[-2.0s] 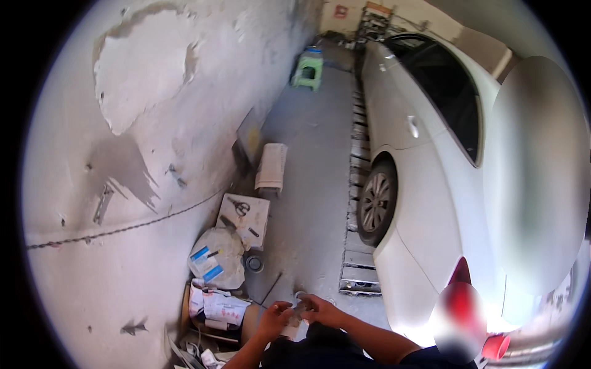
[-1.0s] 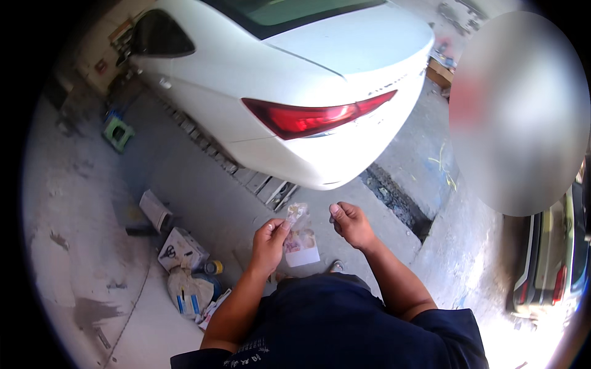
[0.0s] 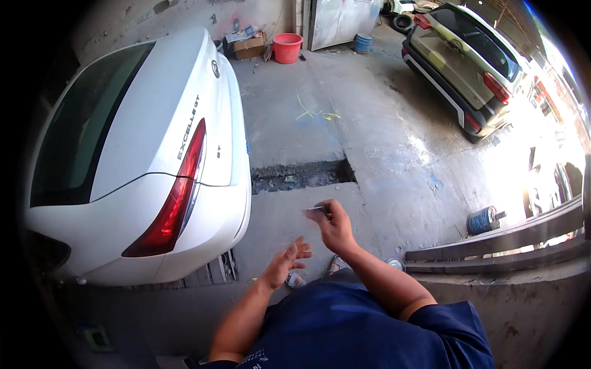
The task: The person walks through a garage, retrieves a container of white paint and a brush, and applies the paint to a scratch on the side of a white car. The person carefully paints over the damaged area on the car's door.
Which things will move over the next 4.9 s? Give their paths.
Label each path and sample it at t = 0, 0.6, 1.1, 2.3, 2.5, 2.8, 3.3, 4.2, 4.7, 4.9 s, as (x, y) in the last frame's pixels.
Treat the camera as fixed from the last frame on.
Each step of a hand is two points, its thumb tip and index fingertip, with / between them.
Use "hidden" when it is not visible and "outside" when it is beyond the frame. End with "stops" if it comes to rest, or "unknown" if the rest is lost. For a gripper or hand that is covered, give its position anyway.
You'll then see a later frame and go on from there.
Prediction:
small clear plastic packet: (315, 213) (386, 185) (385, 171) (389, 185) (391, 185) (391, 177) (390, 186) (398, 173) (378, 115) (373, 98)
left hand: (289, 244)/(300, 236) (371, 214)/(374, 217) (380, 176)/(379, 172) (382, 168)/(385, 163) (386, 168)/(387, 163) (388, 167)/(387, 161) (385, 171)/(384, 167) (394, 159)/(393, 157) (377, 104)/(377, 106) (373, 91)/(373, 92)
right hand: (314, 213)/(317, 207) (393, 177)/(393, 174) (403, 169)/(399, 162) (396, 167)/(395, 164) (397, 167)/(394, 163) (395, 168)/(391, 164) (397, 171)/(394, 167) (407, 158)/(405, 155) (387, 106)/(385, 104) (381, 89)/(380, 89)

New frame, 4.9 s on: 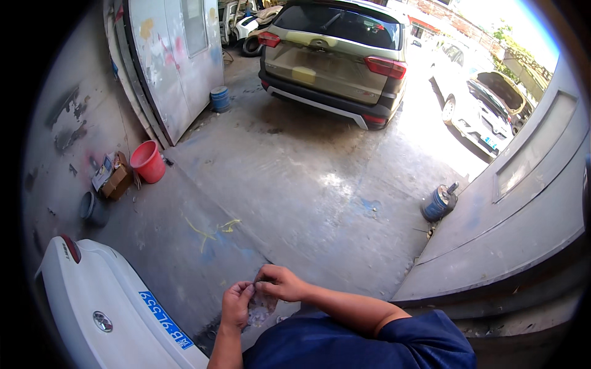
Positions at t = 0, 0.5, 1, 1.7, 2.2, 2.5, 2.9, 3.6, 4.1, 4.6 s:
small clear plastic packet: (260, 306) (229, 219) (187, 189) (136, 176) (121, 156) (120, 150) (129, 140) (129, 133) (121, 145) (98, 162)
left hand: (252, 286)/(253, 284) (222, 208)/(224, 209) (183, 182)/(184, 182) (134, 172)/(136, 172) (117, 158)/(120, 159) (119, 151)/(120, 152) (131, 137)/(132, 137) (133, 129)/(133, 130) (122, 142)/(124, 143) (97, 160)/(100, 161)
right hand: (260, 285)/(259, 281) (226, 202)/(228, 204) (183, 174)/(187, 176) (135, 167)/(135, 167) (120, 150)/(117, 150) (121, 141)/(121, 141) (130, 130)/(135, 132) (135, 125)/(137, 124) (124, 138)/(121, 137) (100, 155)/(98, 154)

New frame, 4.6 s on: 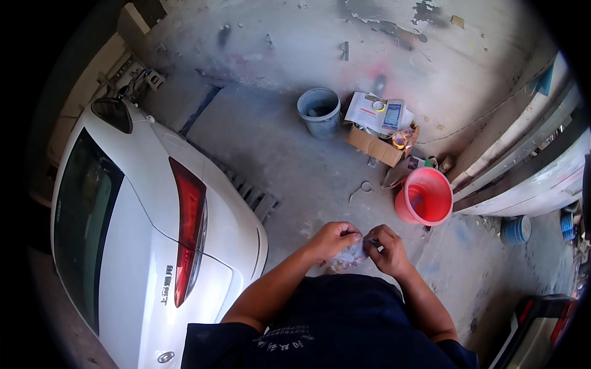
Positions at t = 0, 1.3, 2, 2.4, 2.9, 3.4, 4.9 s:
small clear plastic packet: (349, 256) (309, 133) (272, 100) (271, 86) (258, 81) (233, 78) (197, 65)
left hand: (358, 237)/(360, 237) (303, 122)/(304, 127) (268, 95)/(270, 97) (265, 81)/(267, 85) (252, 79)/(255, 82) (227, 76)/(231, 78) (193, 66)/(195, 68)
right hand: (368, 247)/(369, 240) (310, 119)/(308, 114) (273, 91)/(274, 91) (271, 79)/(268, 77) (258, 75)/(255, 74) (231, 73)/(232, 73) (197, 62)/(194, 62)

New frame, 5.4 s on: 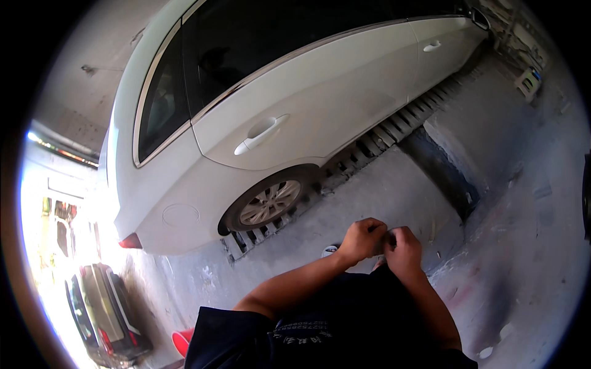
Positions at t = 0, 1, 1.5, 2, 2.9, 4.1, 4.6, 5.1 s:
small clear plastic packet: (384, 245) (372, 239) (368, 236) (368, 235) (372, 232) (377, 247) (373, 269) (430, 231)
left hand: (384, 228)/(384, 230) (365, 223)/(365, 218) (361, 220)/(356, 210) (361, 222)/(354, 211) (358, 223)/(363, 219) (369, 254)/(370, 248) (372, 256)/(374, 258) (430, 219)/(429, 222)
right hand: (387, 240)/(391, 234) (374, 233)/(374, 226) (373, 232)/(373, 224) (372, 234)/(372, 228) (373, 237)/(370, 231) (378, 250)/(379, 244) (382, 259)/(381, 255) (436, 222)/(437, 217)

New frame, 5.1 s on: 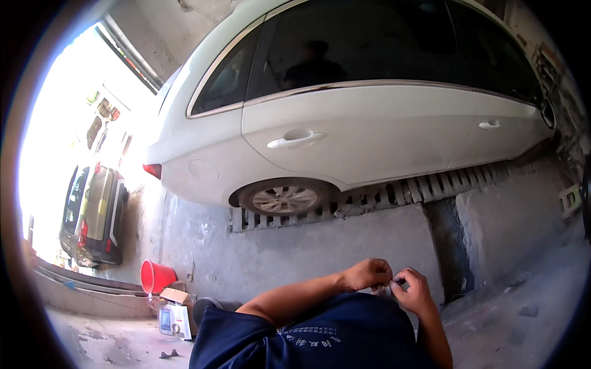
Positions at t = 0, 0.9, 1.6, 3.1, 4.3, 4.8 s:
small clear plastic packet: (385, 288) (489, 236) (534, 239) (577, 188) (579, 167) (583, 163)
left hand: (391, 278)/(390, 279) (486, 231)/(490, 230) (534, 234)/(534, 234) (577, 186)/(576, 187) (580, 166)/(579, 166) (583, 161)/(582, 161)
right hand: (395, 282)/(398, 279) (490, 236)/(490, 236) (539, 237)/(539, 238) (577, 188)/(576, 190) (580, 168)/(579, 169) (583, 161)/(582, 163)

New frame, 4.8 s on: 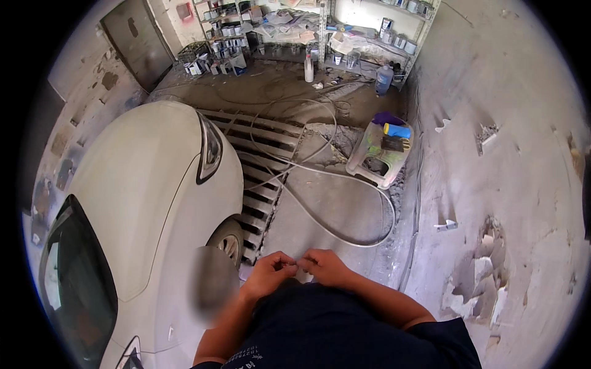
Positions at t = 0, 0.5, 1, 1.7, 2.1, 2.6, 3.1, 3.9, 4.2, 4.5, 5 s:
small clear plastic packet: (299, 271) (295, 175) (286, 102) (255, 57) (236, 44) (217, 35) (204, 30) (202, 21) (206, 20) (211, 23) (213, 36)
left hand: (295, 269)/(294, 265) (292, 170)/(292, 171) (283, 98)/(283, 99) (253, 56)/(254, 60) (233, 43)/(234, 46) (216, 36)/(218, 38) (205, 29)/(206, 30) (202, 21)/(203, 23) (205, 20)/(206, 20) (210, 23)/(211, 24) (213, 36)/(214, 37)
right hand: (300, 263)/(302, 264) (296, 168)/(300, 170) (288, 96)/(290, 103) (256, 55)/(257, 58) (237, 43)/(236, 44) (219, 33)/(219, 33) (207, 27)/(207, 27) (207, 18)/(205, 18) (209, 18)/(210, 18) (209, 23)/(211, 22) (213, 36)/(216, 36)

